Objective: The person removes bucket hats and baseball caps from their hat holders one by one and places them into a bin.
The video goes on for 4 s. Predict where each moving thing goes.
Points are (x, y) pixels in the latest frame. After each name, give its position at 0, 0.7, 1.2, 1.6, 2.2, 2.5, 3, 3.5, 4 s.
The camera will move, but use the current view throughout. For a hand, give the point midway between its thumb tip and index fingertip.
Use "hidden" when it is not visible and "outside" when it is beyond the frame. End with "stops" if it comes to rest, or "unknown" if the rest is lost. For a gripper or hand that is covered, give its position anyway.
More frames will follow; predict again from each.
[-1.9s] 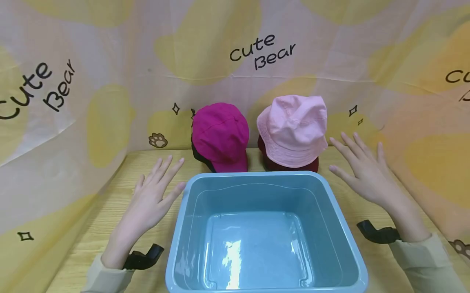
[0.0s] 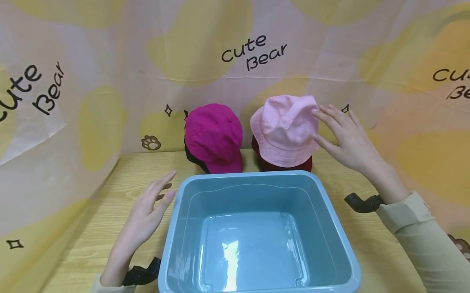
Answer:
left hand: (171, 181) (169, 182) (170, 184) (171, 188) (174, 192) stops
right hand: (311, 124) (309, 114) (309, 110) (308, 106) (303, 103) stops

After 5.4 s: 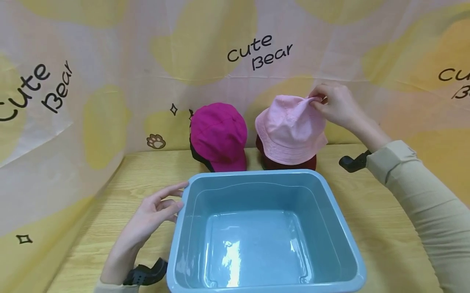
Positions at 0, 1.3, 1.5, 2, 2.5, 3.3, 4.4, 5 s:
light pink bucket hat: (292, 130) (295, 124) (296, 122) (299, 122) (298, 123) (296, 131) (281, 153) (274, 181)
right hand: (309, 101) (313, 89) (314, 86) (316, 83) (315, 80) (313, 80) (298, 94) (293, 115)

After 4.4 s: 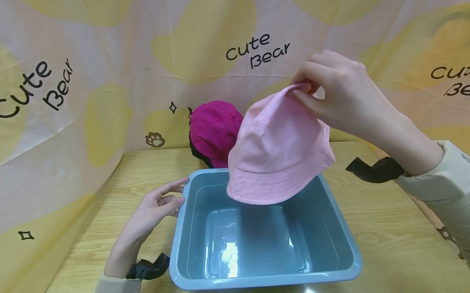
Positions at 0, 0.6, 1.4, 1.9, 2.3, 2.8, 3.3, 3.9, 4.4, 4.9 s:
light pink bucket hat: (279, 148) (273, 174) (264, 199) (261, 211) (259, 211) (257, 210) (258, 217) (260, 227) (253, 233) (256, 240)
right hand: (295, 91) (291, 111) (279, 133) (274, 149) unknown

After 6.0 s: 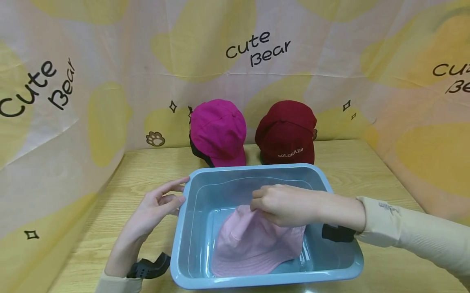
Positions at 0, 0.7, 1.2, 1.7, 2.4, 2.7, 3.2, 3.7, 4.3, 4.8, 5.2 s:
right hand: (255, 215) (257, 216) (260, 210) (263, 207) (265, 197) (267, 193) (276, 176) (278, 167) (279, 157) (282, 145) (285, 135)

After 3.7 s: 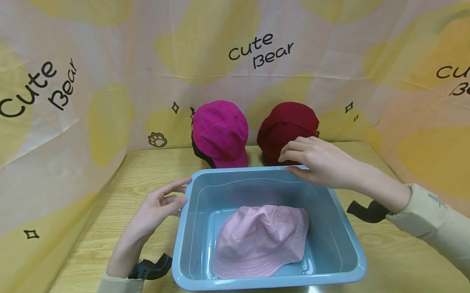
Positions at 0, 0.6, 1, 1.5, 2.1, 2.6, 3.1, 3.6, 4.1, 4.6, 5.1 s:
right hand: (281, 168) (282, 158) (285, 147) (288, 137) (288, 130) (284, 128) (284, 126) stops

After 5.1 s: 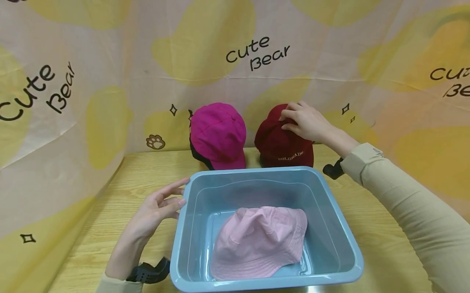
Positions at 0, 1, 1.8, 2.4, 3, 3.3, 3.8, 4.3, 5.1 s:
dark red baseball cap: (284, 136) (281, 136) (284, 135) (286, 132) (288, 129) (289, 127) (297, 121) stops
right hand: (280, 125) (284, 121) (294, 111) (302, 102) (304, 93) (306, 88) (317, 83) (322, 82) (323, 77)

